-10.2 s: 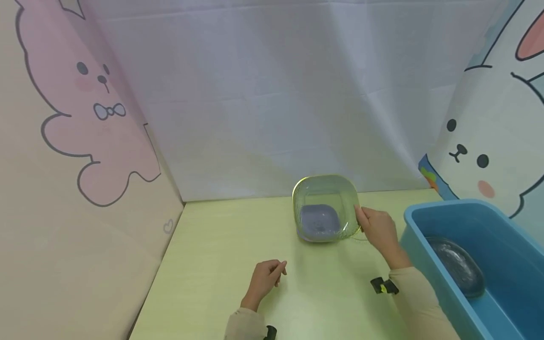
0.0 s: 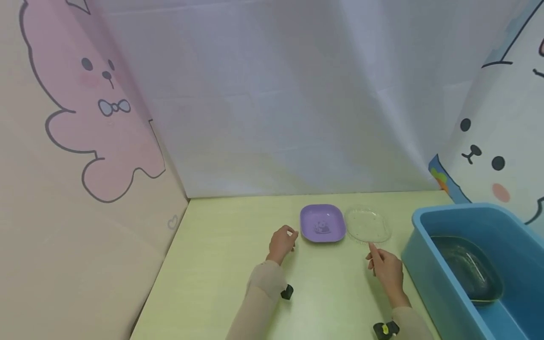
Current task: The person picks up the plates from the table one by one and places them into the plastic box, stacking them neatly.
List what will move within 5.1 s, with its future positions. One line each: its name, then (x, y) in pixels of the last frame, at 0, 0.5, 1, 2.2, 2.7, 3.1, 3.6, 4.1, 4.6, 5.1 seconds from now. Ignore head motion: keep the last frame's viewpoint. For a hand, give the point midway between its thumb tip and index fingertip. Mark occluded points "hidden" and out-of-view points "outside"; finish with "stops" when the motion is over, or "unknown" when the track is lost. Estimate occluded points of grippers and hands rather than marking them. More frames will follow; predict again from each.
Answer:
purple square plate: (322, 223) (322, 223) (322, 224) (308, 237) (301, 224) (295, 226) (300, 232) (308, 243) stops
left hand: (296, 233) (299, 231) (306, 239) (287, 246) (278, 242) (274, 246) (279, 251) (287, 262) stops
right hand: (368, 252) (371, 259) (377, 265) (376, 270) (370, 270) (364, 269) (346, 254) (332, 264) (333, 265) (337, 263)

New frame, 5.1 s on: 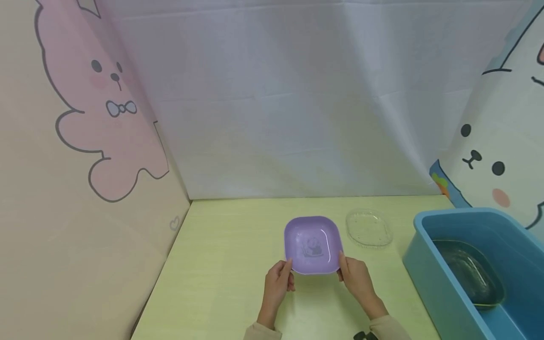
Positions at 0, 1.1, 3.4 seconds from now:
purple square plate: (314, 246) (352, 163) hidden
left hand: (292, 266) (289, 269) (281, 269)
right hand: (339, 265) (387, 183) unknown

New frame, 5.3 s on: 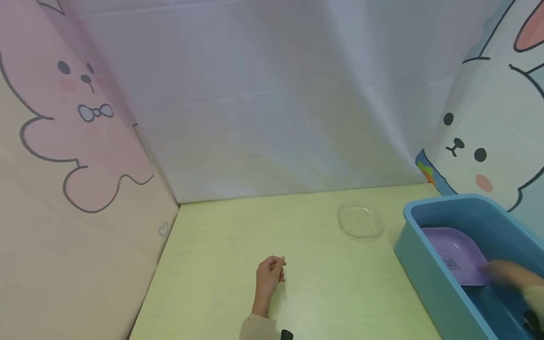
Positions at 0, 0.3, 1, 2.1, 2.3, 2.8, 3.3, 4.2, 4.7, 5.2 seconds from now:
left hand: (285, 261) (287, 258) (285, 257) (285, 253) (286, 253) (288, 254) (302, 248) (343, 238) stops

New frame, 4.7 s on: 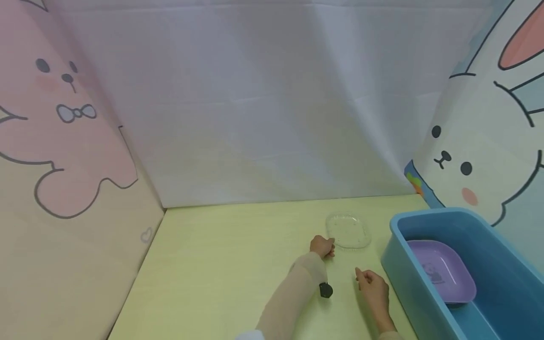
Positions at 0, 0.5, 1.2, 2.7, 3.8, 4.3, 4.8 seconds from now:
small clear plate: (348, 230) (346, 231) (312, 238) (279, 256) stops
left hand: (333, 245) (329, 244) (297, 254) (260, 273) stops
right hand: (356, 274) (357, 276) (348, 277) (340, 278) (314, 266) (303, 269) (302, 269)

